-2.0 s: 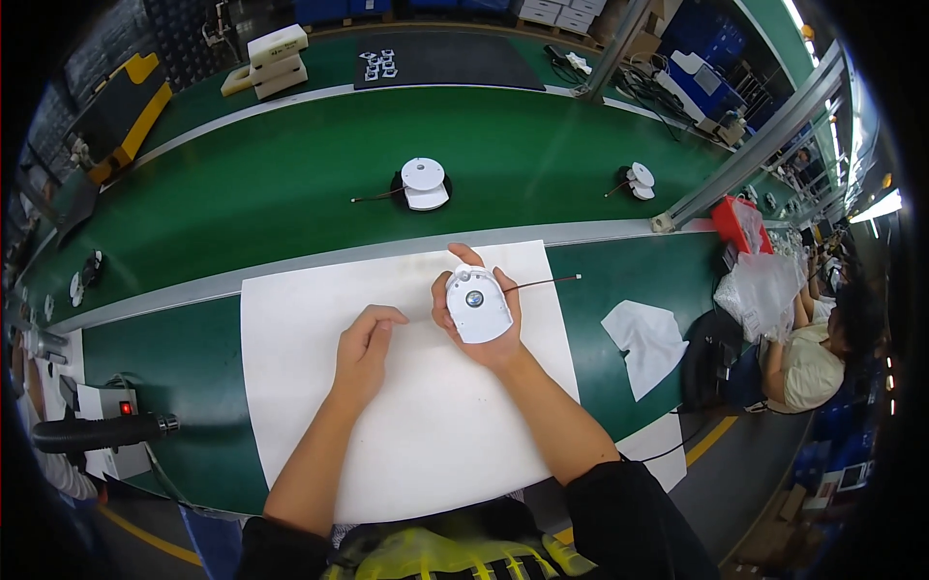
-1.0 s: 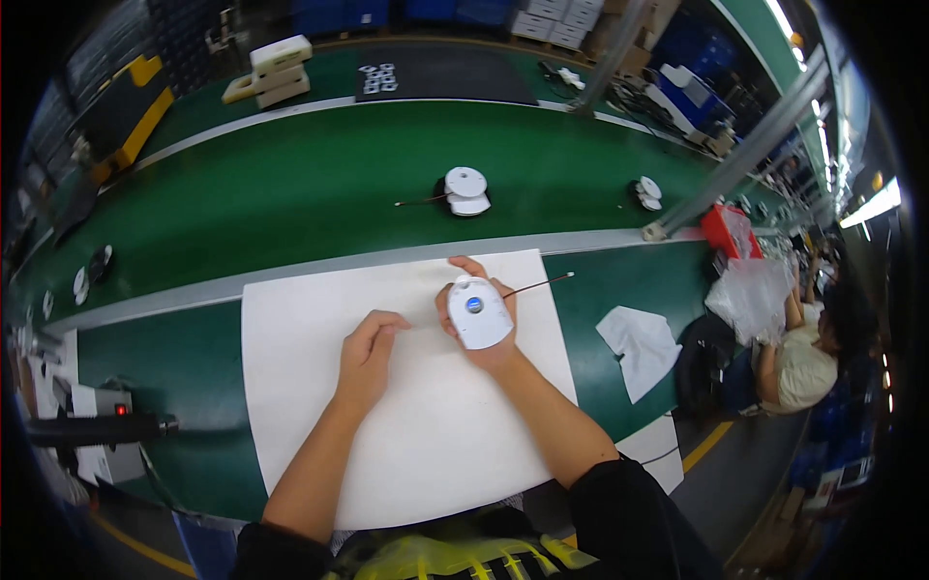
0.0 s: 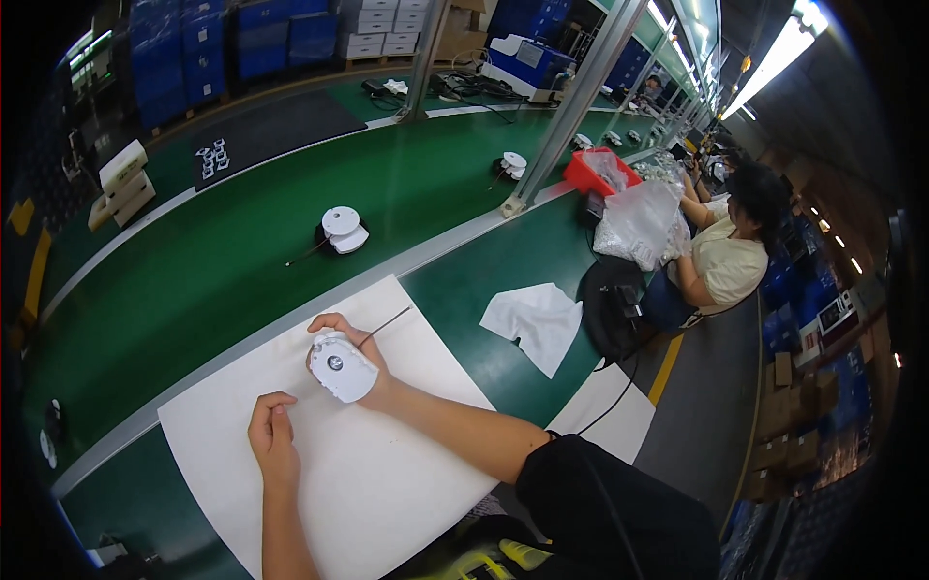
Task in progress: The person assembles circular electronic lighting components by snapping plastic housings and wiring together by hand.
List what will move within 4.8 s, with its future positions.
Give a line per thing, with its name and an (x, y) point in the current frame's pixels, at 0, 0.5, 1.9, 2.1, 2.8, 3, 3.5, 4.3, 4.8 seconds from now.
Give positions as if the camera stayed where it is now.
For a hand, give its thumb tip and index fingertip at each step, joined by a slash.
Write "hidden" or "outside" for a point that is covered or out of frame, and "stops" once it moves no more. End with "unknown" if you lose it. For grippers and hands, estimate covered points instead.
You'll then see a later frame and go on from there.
white plastic housing with wire: (341, 367) (339, 367) (344, 348) (345, 341) (354, 335) (342, 344) (344, 348) stops
left hand: (278, 405)/(292, 405) (280, 406)/(293, 405) (343, 570)/(336, 558) outside outside outside outside outside outside/(189, 564)
right hand: (341, 321)/(316, 328) (344, 322)/(315, 329) (348, 308)/(313, 314) (346, 304)/(313, 306) (346, 300)/(319, 300) (339, 306)/(311, 309) (337, 312)/(312, 312) (338, 309)/(311, 315) (330, 316)/(307, 317)

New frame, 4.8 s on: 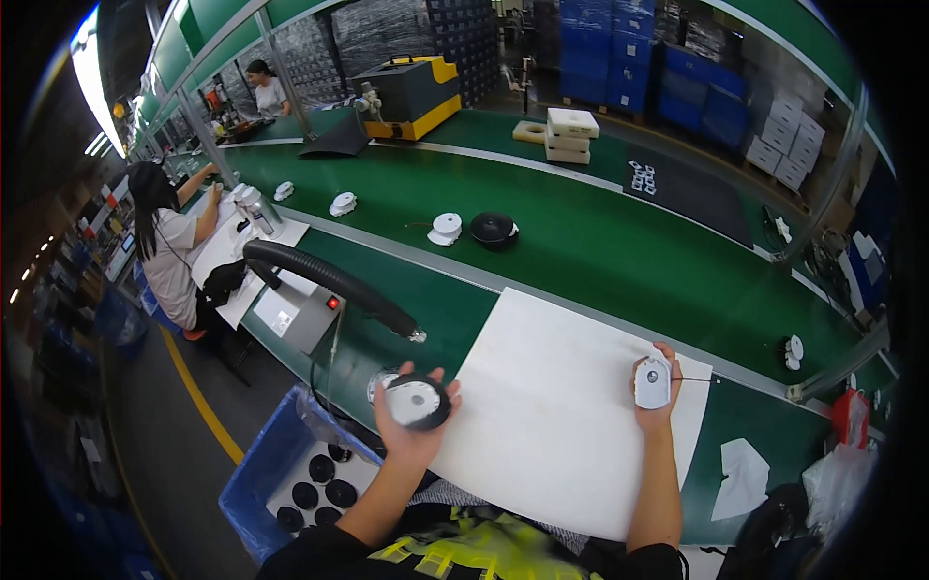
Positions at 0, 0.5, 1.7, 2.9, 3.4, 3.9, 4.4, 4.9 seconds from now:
white plastic housing with wire: (652, 383) (649, 388) (547, 418) (565, 437) (552, 441) (573, 472) (669, 343) (731, 321)
black round base with silver plate: (417, 402) (442, 396) (425, 363) (549, 429) (535, 433) (550, 474) (652, 340) (727, 329)
left hand: (381, 383)/(414, 366) (419, 372)/(454, 361) (407, 344)/(431, 328) (503, 436)/(544, 390) (509, 448)/(547, 404) (530, 500)/(561, 430) (639, 309)/(667, 326) (645, 359)/(655, 363)
right hand: (670, 357)/(657, 344) (670, 363)/(657, 351) (585, 380)/(549, 362) (526, 456)/(549, 418) (522, 466)/(546, 431) (538, 496)/(530, 452) (692, 400)/(686, 379) (669, 391)/(661, 386)

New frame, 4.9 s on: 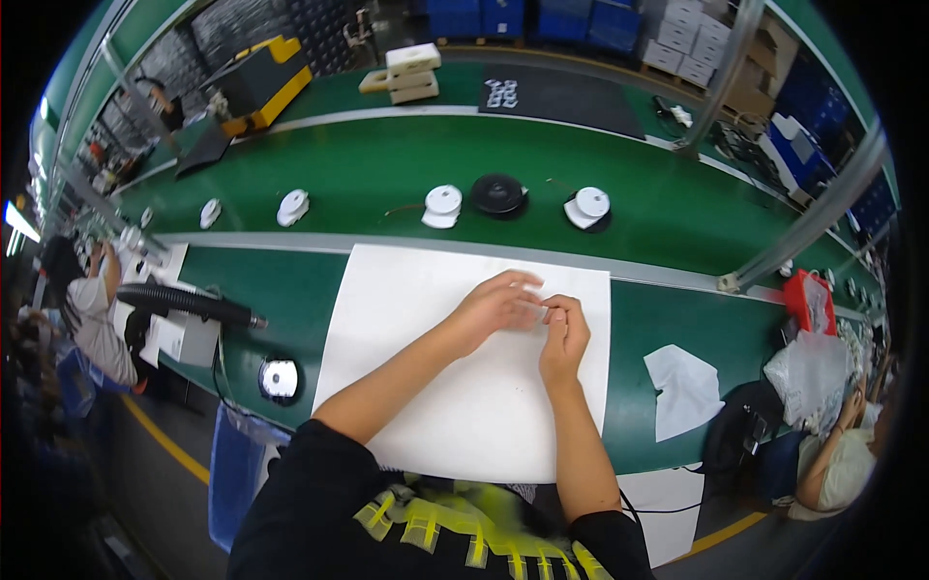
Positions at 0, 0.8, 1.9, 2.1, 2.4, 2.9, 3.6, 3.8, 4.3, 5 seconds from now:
black round base with silver plate: hidden hidden (311, 340) (309, 341) (307, 423) (290, 448) (319, 367) (337, 387) (350, 404) (353, 405)
black round base with silver plate: (496, 194) (541, 201) (510, 353) stops
white plastic housing with wire: (441, 206) (441, 206) (528, 216) (542, 215) (408, 282) (370, 322) (453, 383) (488, 386) (500, 407) (487, 412)
left hand: (513, 282)/(531, 283) (396, 421)/(400, 408) (279, 331)/(306, 308) (279, 335)/(300, 314) (272, 404)/(301, 375) (255, 433)/(279, 406) (284, 344)/(310, 325) (293, 355)/(338, 332) (305, 366)/(362, 347) (310, 369)/(363, 352)
right hand: (553, 311)/(543, 307) (527, 222)/(523, 167) (497, 204)/(530, 190) (508, 203)/(532, 182) (345, 264)/(352, 258) (321, 308)/(299, 320) (403, 346)/(352, 343) (449, 349)/(397, 344) (495, 368)/(442, 339) (479, 380)/(427, 368)

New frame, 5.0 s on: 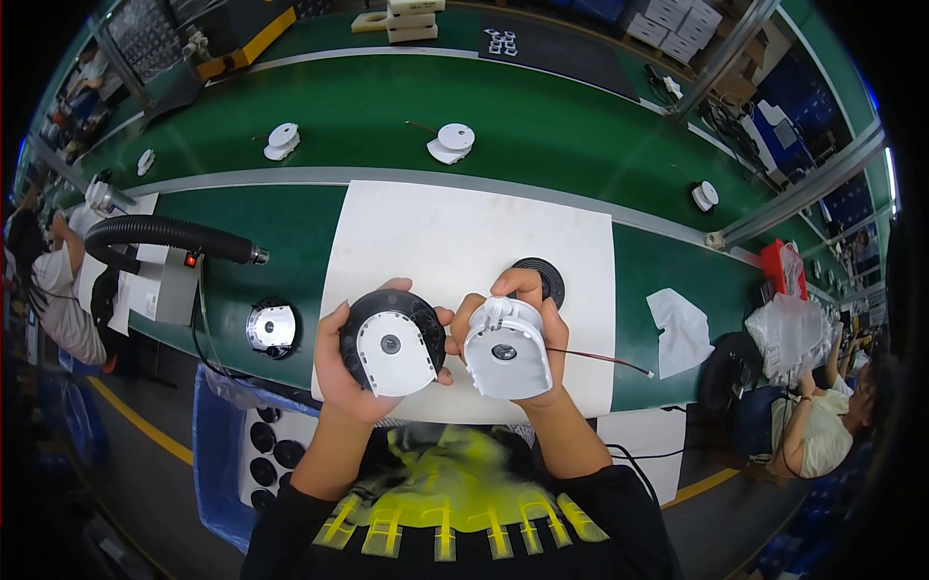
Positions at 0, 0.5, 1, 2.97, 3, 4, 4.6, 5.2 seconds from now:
black round base with silver plate: (392, 342) (366, 341) (361, 343) (252, 380) (252, 380) (500, 158) (553, 151) (553, 151)
black round base with silver plate: (539, 281) (539, 281) (539, 281) (539, 281) (539, 281) (539, 281) (539, 285) (388, 279)
white plastic housing with wire: (507, 349) (479, 349) (472, 349) (226, 392) (227, 392) (515, 151) (562, 143) (562, 143)
white plastic housing with wire: (451, 142) (451, 142) (451, 142) (451, 142) (451, 142) (451, 142) (613, 172) (608, 302)
left hand: (338, 304)/(403, 279) (333, 304)/(397, 277) (332, 306)/(395, 281) (356, 350)/(402, 291) (357, 354)/(404, 294) (473, 133)/(506, 145) (542, 281)/(523, 233) (353, 260)/(388, 232)
right hand: (555, 300)/(498, 290) (551, 293)/(493, 279) (546, 290)/(493, 288) (392, 382)/(391, 315) (392, 382)/(389, 315) (598, 254)/(607, 224) (597, 162)/(616, 151) (637, 253)/(603, 199)

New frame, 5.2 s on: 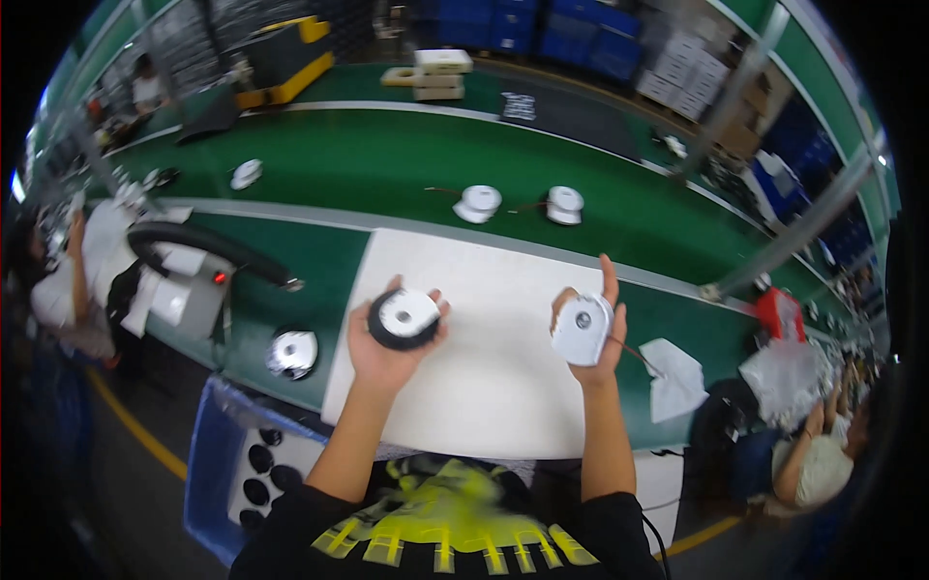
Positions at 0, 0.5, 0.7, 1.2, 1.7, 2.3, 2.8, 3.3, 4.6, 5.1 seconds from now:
black round base with silver plate: (404, 319) (289, 325) (288, 399) (291, 381) (355, 327) (436, 366) (428, 348) (413, 354) (501, 356) (411, 327)
white plastic housing with wire: (581, 329) (404, 276) (351, 289) (353, 301) (485, 377) (504, 391) (450, 374) (440, 370) (520, 363) (640, 388)
left hand: (372, 302)/(405, 280) (272, 317)/(294, 293) (264, 385)/(286, 356) (262, 365)/(285, 344) (319, 300)/(361, 282) (375, 330)/(450, 315) (407, 363)/(455, 316) (402, 365)/(449, 323) (522, 416)/(515, 315) (316, 344)/(364, 257)
right hand: (625, 302)/(597, 255) (408, 245)/(393, 224) (352, 259)/(331, 253) (356, 273)/(330, 278) (529, 322)/(485, 276) (540, 383)/(536, 313) (436, 396)/(460, 341) (430, 395)/(457, 337) (513, 399)/(532, 350) (676, 403)/(664, 343)

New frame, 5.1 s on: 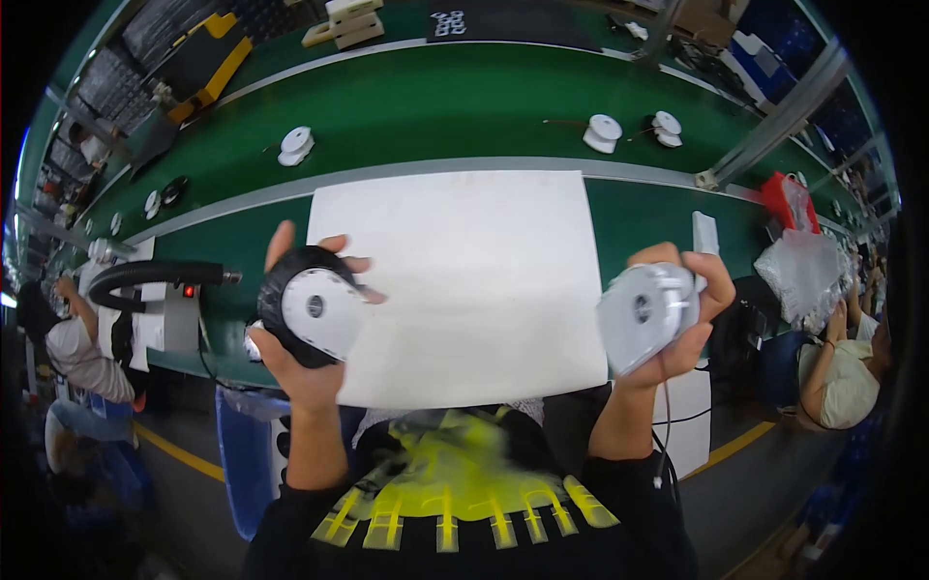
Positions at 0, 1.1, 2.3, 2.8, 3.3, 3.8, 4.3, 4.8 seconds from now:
black round base with silver plate: (254, 342) (254, 342) (254, 342) (254, 342) (254, 342) (243, 341) (240, 263) (232, 391)
black round base with silver plate: (312, 306) (368, 328) (438, 138) (472, 114) stops
white plastic housing with wire: (649, 318) (407, 331) (454, 131) (481, 104) stops
white plastic housing with wire: (602, 132) (602, 132) (602, 132) (656, 134) (370, 154) (164, 339) (184, 354) (206, 300)
left hand: (249, 343)/(296, 226) (410, 402)/(419, 261) (411, 131)/(451, 136) (502, 217)/(504, 214) (401, 246)/(406, 243) (229, 343)/(223, 341) (219, 266)/(236, 235) (212, 382)/(224, 350)
right hand: (697, 338)/(672, 256) (434, 372)/(439, 316) (605, 145)/(608, 142) (656, 138)/(671, 133) (513, 203)/(499, 160) (381, 281)/(347, 265) (377, 263)/(348, 249) (259, 253)/(242, 265)

